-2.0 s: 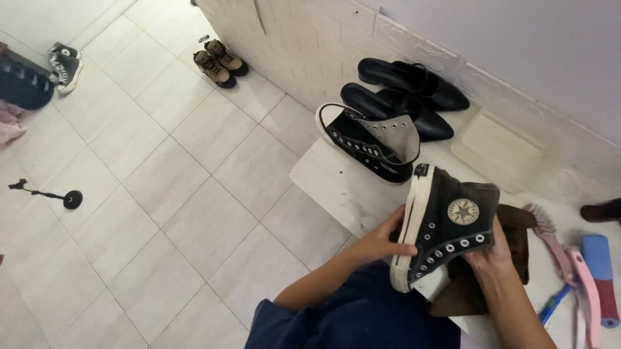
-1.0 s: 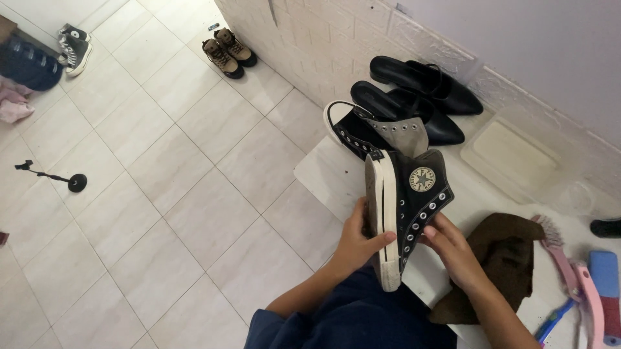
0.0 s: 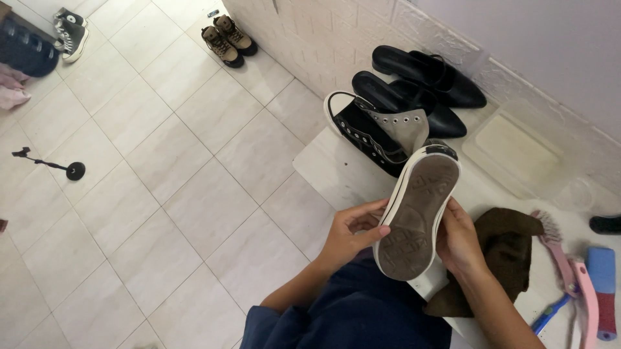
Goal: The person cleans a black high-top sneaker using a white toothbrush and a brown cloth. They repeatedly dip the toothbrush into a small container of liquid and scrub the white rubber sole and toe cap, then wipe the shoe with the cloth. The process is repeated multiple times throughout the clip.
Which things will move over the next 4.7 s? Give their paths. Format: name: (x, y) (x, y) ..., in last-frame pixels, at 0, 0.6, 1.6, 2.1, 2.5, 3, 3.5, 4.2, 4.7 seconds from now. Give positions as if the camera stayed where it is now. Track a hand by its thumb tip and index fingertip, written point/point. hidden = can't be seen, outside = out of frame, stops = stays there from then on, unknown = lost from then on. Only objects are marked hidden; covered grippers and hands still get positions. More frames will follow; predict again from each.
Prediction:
black high-top sneaker: (417, 211) (430, 211) (455, 207) (460, 210) (394, 190) (389, 195) (466, 232) (489, 244) (474, 260)
brown cloth: (497, 257) (497, 257) (470, 275) (453, 270) (446, 266) (442, 265) (437, 279) stops
left hand: (395, 230)/(390, 197) (400, 221)/(397, 192) (461, 232)/(445, 201) (477, 239)/(460, 196) (412, 217)/(397, 174) (407, 227)/(386, 176) (465, 256)/(447, 215) (481, 255)/(471, 204) (466, 251)/(449, 217)
right hand: (438, 201)/(427, 194) (465, 207)/(463, 217) (477, 274)/(487, 249) (481, 281)/(511, 271) (503, 317)/(506, 318) (541, 251)/(563, 240) (541, 295)/(556, 255) (561, 298)/(566, 290) (585, 343)/(578, 348)

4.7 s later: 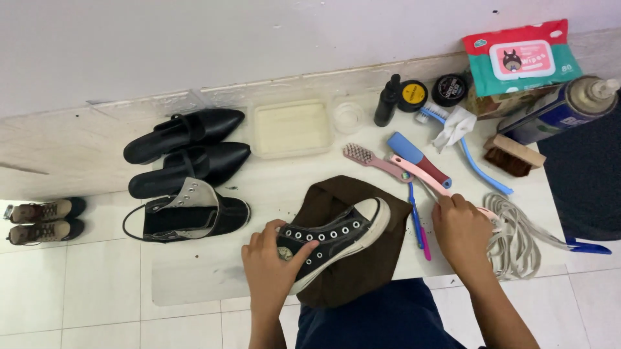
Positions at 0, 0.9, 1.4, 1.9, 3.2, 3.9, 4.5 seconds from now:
white toothbrush: (434, 199) (394, 142) (367, 104) (403, 198) (365, 223) (381, 192) (373, 203)
left hand: (315, 242)/(286, 228) (319, 257)/(305, 255) (328, 255)/(312, 241) (311, 235)/(329, 218) (348, 260)/(334, 212) (348, 261)/(328, 219) (346, 259)/(327, 220)
right hand: (444, 204)/(446, 211) (375, 110)/(367, 110) (397, 109)/(389, 112) (407, 190)/(413, 192) (370, 195)/(383, 217) (397, 167)/(408, 189) (387, 180)/(395, 200)

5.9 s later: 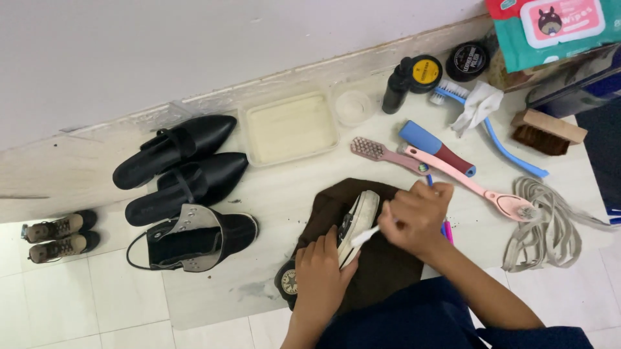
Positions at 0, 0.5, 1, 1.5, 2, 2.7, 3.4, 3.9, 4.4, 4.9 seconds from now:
black high-top sneaker: (338, 242) (336, 243) (335, 243) (328, 249) (342, 263) (340, 260) (334, 262) (333, 261) (338, 260) (341, 259)
white toothbrush: (374, 232) (387, 203) (383, 195) (380, 107) (363, 104) (366, 196) (350, 242) (349, 242) (351, 240) (361, 202)
left hand: (359, 252)/(335, 229) (359, 251)/(333, 230) (354, 250)/(332, 233) (343, 265)/(315, 233) (363, 267)/(326, 225) (358, 260)/(339, 241) (355, 260)/(333, 237) stops
right hand: (389, 200)/(402, 225) (403, 177)/(408, 197) (402, 172)/(407, 192) (413, 100)/(406, 105) (401, 96)/(385, 106) (362, 173)/(386, 185) (341, 214)/(364, 223) (340, 215)/(363, 223) (347, 214)/(369, 219) (356, 180)/(373, 191)

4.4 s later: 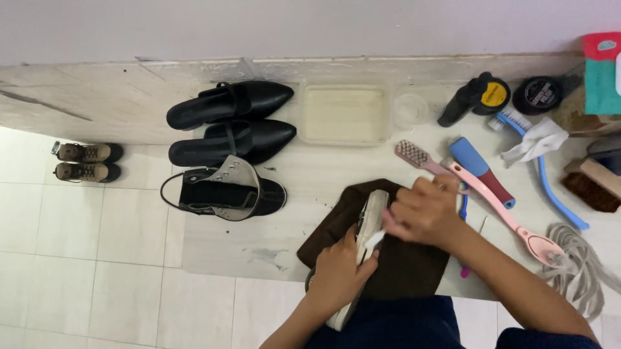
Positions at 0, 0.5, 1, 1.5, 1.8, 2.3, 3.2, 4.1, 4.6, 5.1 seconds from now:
black high-top sneaker: (359, 250) (361, 250) (363, 251) (370, 254) (372, 253) (376, 251) (375, 252) (366, 265) (367, 263) (361, 263)
white toothbrush: (382, 233) (399, 201) (408, 189) (418, 190) (420, 195) (418, 195) (411, 227) (403, 229) (398, 234) (394, 222)
left hand: (376, 252)/(360, 227) (378, 255)/(360, 226) (380, 256)/(361, 227) (391, 266)/(370, 228) (389, 268)/(371, 230) (391, 272)/(375, 231) (391, 270)/(375, 230) (383, 274)/(367, 238) (383, 272)/(367, 236) (378, 268)/(368, 239)
right hand: (386, 207)/(405, 217) (402, 178)/(413, 194) (412, 166)/(423, 184) (423, 160)/(442, 182) (423, 168)/(438, 186) (415, 170)/(435, 183) (404, 199)/(421, 209) (404, 200)/(421, 217) (398, 205)/(417, 220) (395, 192)/(417, 212)

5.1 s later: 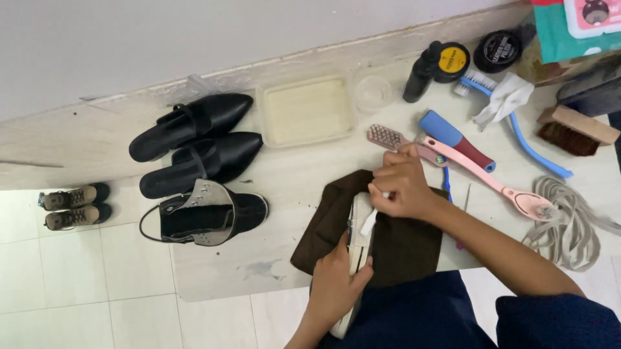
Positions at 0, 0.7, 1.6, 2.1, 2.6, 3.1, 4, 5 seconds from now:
white toothbrush: (376, 211) (378, 188) (374, 188) (372, 188) (369, 194) (367, 197) (369, 216) (364, 216)
left hand: (370, 260)/(356, 232) (366, 258)/(360, 236) (363, 254)/(357, 245) (362, 255)/(351, 240) (364, 254)/(356, 244) (364, 254)/(355, 238) stops
right hand: (371, 181)/(397, 196) (376, 164)/(390, 184) (375, 167)/(388, 188) (375, 164)/(391, 185) (371, 167)/(390, 189) (365, 171)/(384, 191) (364, 182)/(384, 200) (364, 184)/(379, 201)

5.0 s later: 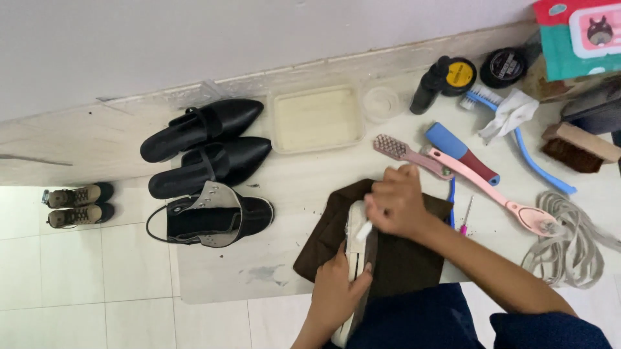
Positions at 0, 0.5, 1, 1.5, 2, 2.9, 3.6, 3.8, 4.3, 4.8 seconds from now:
black high-top sneaker: (355, 265) (300, 289) (334, 287) (338, 281) (338, 281) (332, 282) (320, 277) (322, 272) (351, 265) (365, 260)
brown cloth: (386, 246) (371, 249) (375, 331) (375, 286) (379, 302) (387, 310) (406, 285) (400, 306) stops
white toothbrush: (370, 225) (389, 202) (417, 268) (335, 196) (358, 213) (418, 224) (376, 234) (378, 233) (381, 121) (319, 108)
left hand: (368, 266)/(359, 248) (316, 288)/(291, 269) (354, 289)/(324, 255) (362, 279)/(332, 247) (363, 281)/(334, 249) (350, 289)/(325, 257) (341, 281)/(314, 265) (341, 275)/(324, 260) (347, 267)/(371, 257) (366, 273)/(397, 256)
right hand: (370, 194)/(385, 211) (379, 219)/(403, 188) (378, 289)/(373, 269) (327, 223)/(331, 207) (344, 234)/(343, 211) (395, 238)/(397, 220) (372, 241)/(379, 212) (361, 241)/(352, 229) (411, 150)/(398, 124) (353, 118)/(337, 107)

